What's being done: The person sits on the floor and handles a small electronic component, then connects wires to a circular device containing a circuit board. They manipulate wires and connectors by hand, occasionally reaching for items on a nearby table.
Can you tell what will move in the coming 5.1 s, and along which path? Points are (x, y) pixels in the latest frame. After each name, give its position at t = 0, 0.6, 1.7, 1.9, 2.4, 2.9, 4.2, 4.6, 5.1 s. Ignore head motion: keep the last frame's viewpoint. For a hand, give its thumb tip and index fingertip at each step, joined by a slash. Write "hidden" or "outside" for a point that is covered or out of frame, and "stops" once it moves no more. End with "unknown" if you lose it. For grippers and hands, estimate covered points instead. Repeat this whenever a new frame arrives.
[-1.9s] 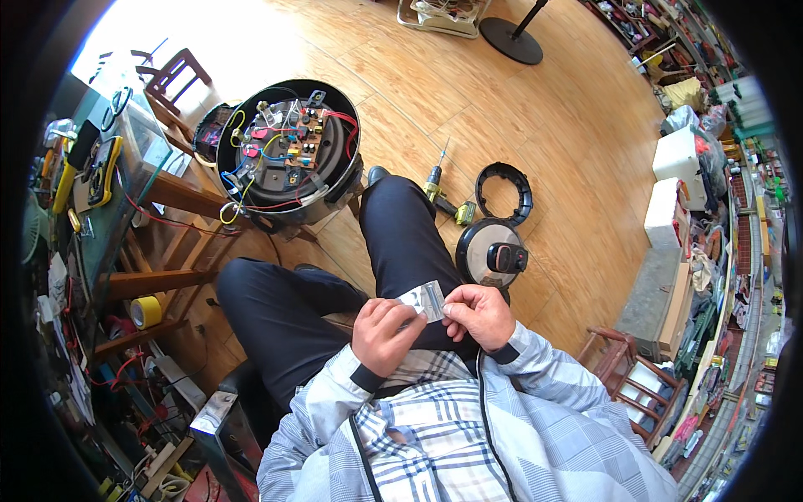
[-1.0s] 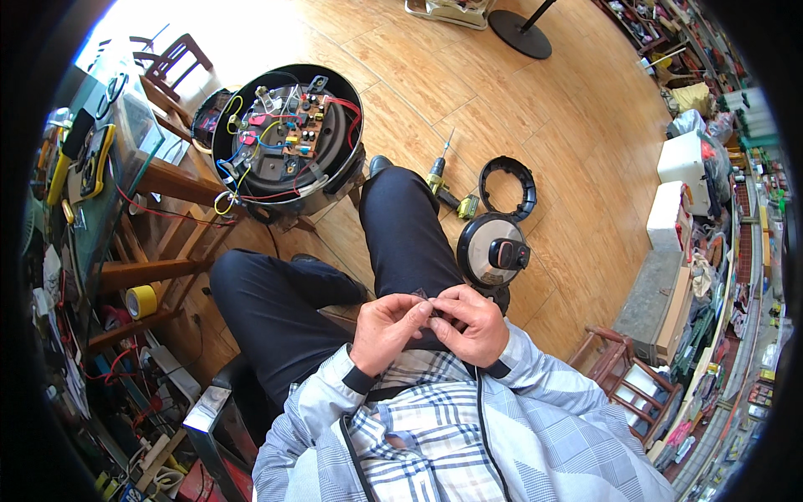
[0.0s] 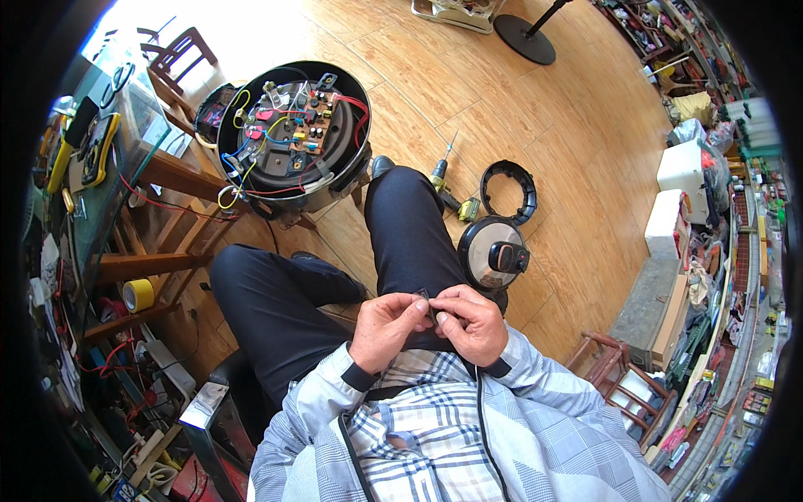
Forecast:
translucent anti-static bag: (424, 304) (424, 302) (428, 305) (429, 305) (419, 269) (433, 289) (418, 279) stops
left hand: (423, 303)/(429, 305) (423, 304)/(427, 306) (427, 315)/(419, 312) (427, 315)/(420, 312) (410, 298)/(403, 288) (437, 301)/(432, 279) (403, 284)/(405, 274) stops
right hand: (444, 314)/(433, 305) (436, 316)/(431, 306) (436, 307)/(440, 303) (434, 313)/(432, 303) (450, 292)/(442, 293) (449, 290)/(445, 293) (455, 274)/(457, 269) (454, 272)/(448, 266) (459, 274)/(448, 274)

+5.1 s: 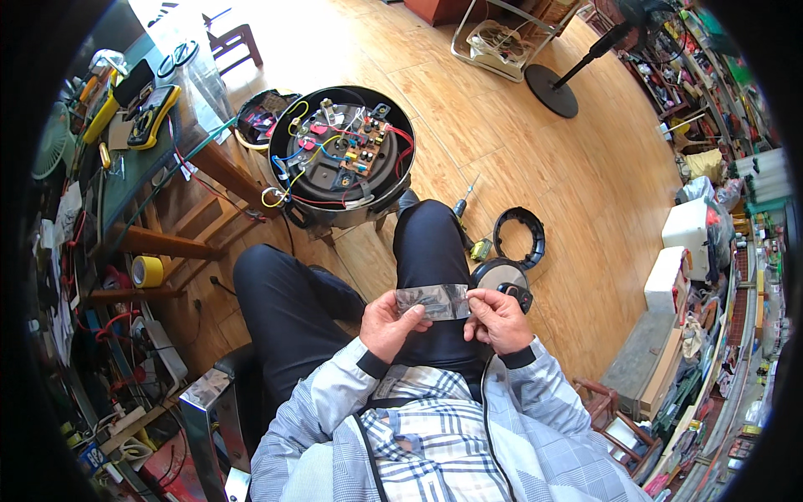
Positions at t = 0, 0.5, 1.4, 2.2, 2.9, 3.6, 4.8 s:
right hand: (472, 303)/(462, 303) (462, 314)/(461, 311) (469, 311)/(456, 306) (467, 314)/(454, 313) (467, 315)/(456, 315) (461, 321)/(451, 319) (456, 309)/(450, 303)

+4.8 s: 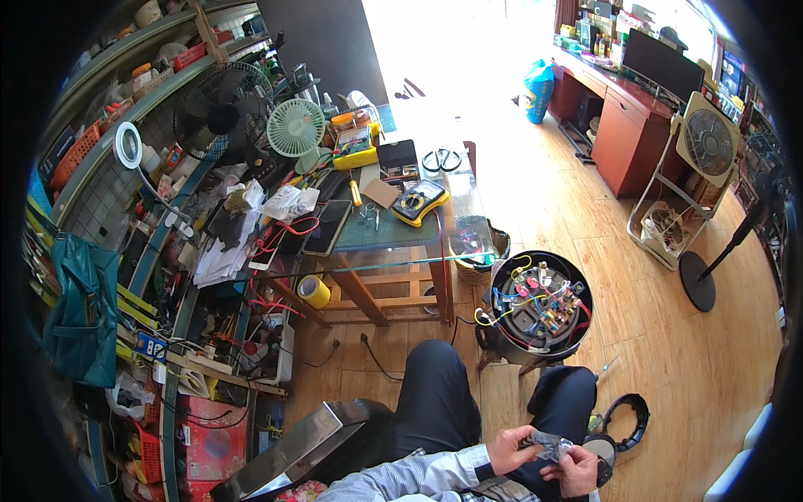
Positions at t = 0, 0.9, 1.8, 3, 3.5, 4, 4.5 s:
translucent anti-static bag: (548, 444) (528, 450) (527, 445) (543, 457) (537, 456) (535, 446) (521, 449)
small black circuit board module: hidden (529, 451) (527, 445) hidden (546, 457) (559, 449) (552, 446)
left hand: (539, 448)/(542, 443) (520, 453)/(520, 448) (510, 429)/(516, 437) (537, 472)/(560, 439) (536, 467)/(554, 442) (533, 458)/(552, 431) (542, 454)/(540, 450)
right hand: (561, 454)/(558, 448) (542, 461)/(535, 457) (559, 456)/(554, 459) (558, 463)/(557, 466) (554, 464)/(557, 465) (582, 455)/(576, 460) (577, 454)/(570, 456)

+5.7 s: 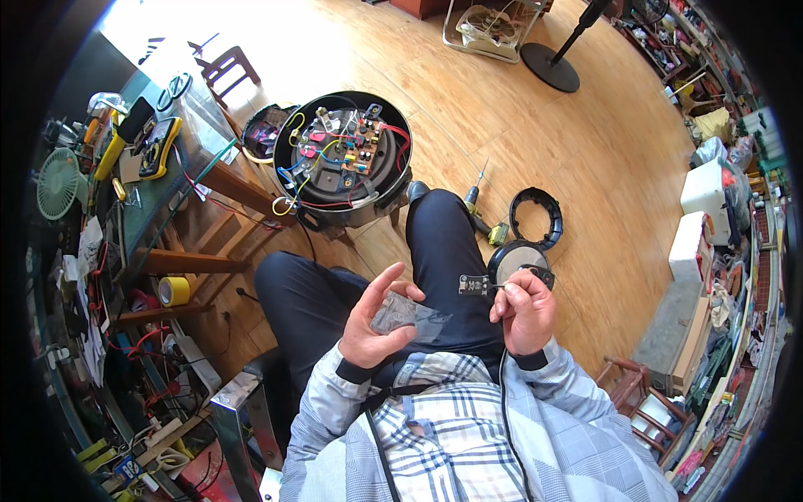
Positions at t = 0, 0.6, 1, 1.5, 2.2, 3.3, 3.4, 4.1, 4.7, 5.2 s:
translucent anti-static bag: (409, 318) (410, 315) (419, 350) (424, 352) (426, 336) (422, 345) (421, 345) (423, 346) (421, 346) (414, 331)
small black circuit board module: (473, 285) (435, 302) (452, 329) (453, 327) (453, 325) (468, 303) (468, 303) (467, 303) (465, 305) (463, 312)
left hand: (414, 331)/(403, 266) (439, 314)/(438, 301) (437, 344)/(444, 339) (442, 347)/(452, 337) (452, 343)/(450, 343) (438, 315)/(447, 327) (438, 316)/(448, 325) (440, 320)/(446, 329) (435, 315)/(440, 324) (435, 314)/(438, 319)
right hand: (512, 284)/(507, 290) (470, 309)/(467, 308) (464, 326)/(459, 314) (461, 331)/(454, 320) (462, 329)/(453, 312) (476, 302)/(475, 294) (478, 301)/(477, 292) (477, 303)/(475, 294) (474, 306)/(472, 295) (476, 309)/(475, 300)

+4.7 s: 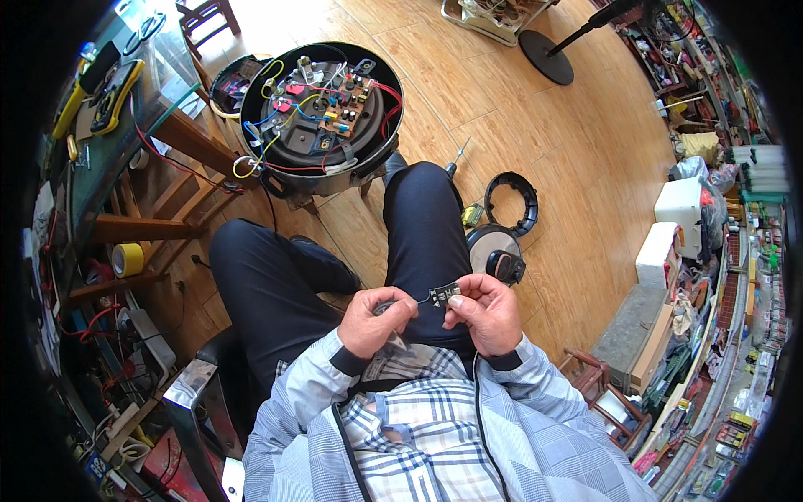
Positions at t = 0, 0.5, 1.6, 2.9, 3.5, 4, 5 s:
translucent anti-static bag: (393, 338) (386, 320) (387, 310) (384, 309) (345, 281) (194, 201) (72, 164)
small black circuit board module: (444, 295) (443, 304) (436, 298) (462, 270) (450, 269) (447, 251) (390, 244)
left hand: (411, 304)/(415, 314) (411, 304)/(413, 308) (415, 304)/(419, 310) (372, 286)/(384, 262) (331, 268)/(336, 254) (159, 192)/(161, 183) (141, 322)/(142, 315)
right hand: (454, 297)/(452, 285) (458, 301)/(457, 292) (441, 309)/(447, 293) (468, 272)/(471, 261) (457, 267)/(457, 259) (449, 250)/(451, 242) (389, 241)/(388, 232)

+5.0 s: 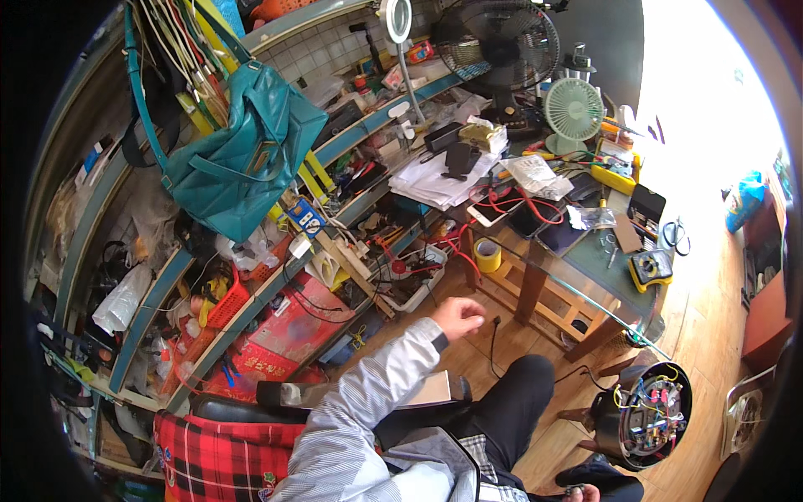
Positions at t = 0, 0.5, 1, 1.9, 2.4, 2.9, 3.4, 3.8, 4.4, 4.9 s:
small black circuit board module: (573, 492) (571, 487) (569, 481) (563, 480) stops
thin black cable with silver plug: (314, 305) (314, 305) (312, 282) (348, 226) (318, 254) (448, 300) (535, 374) (497, 420) (534, 448) (560, 467)
left hand: (483, 318)/(484, 314) (308, 292)/(300, 290) (291, 267)/(285, 269) (334, 244)/(332, 234) (290, 215)/(295, 217) (458, 332)/(475, 305) (544, 363)/(555, 346) (475, 440)/(473, 427) (504, 476)/(505, 472) (528, 453)/(537, 455)
right hand: (576, 491)/(581, 487) (571, 479)/(573, 477) (572, 479)/(573, 478) (566, 477)/(570, 474) (566, 476)/(569, 474) (565, 478)/(571, 474) (568, 480)/(572, 479) (559, 482)/(563, 481) (557, 480)/(561, 471) (560, 481)/(566, 469)

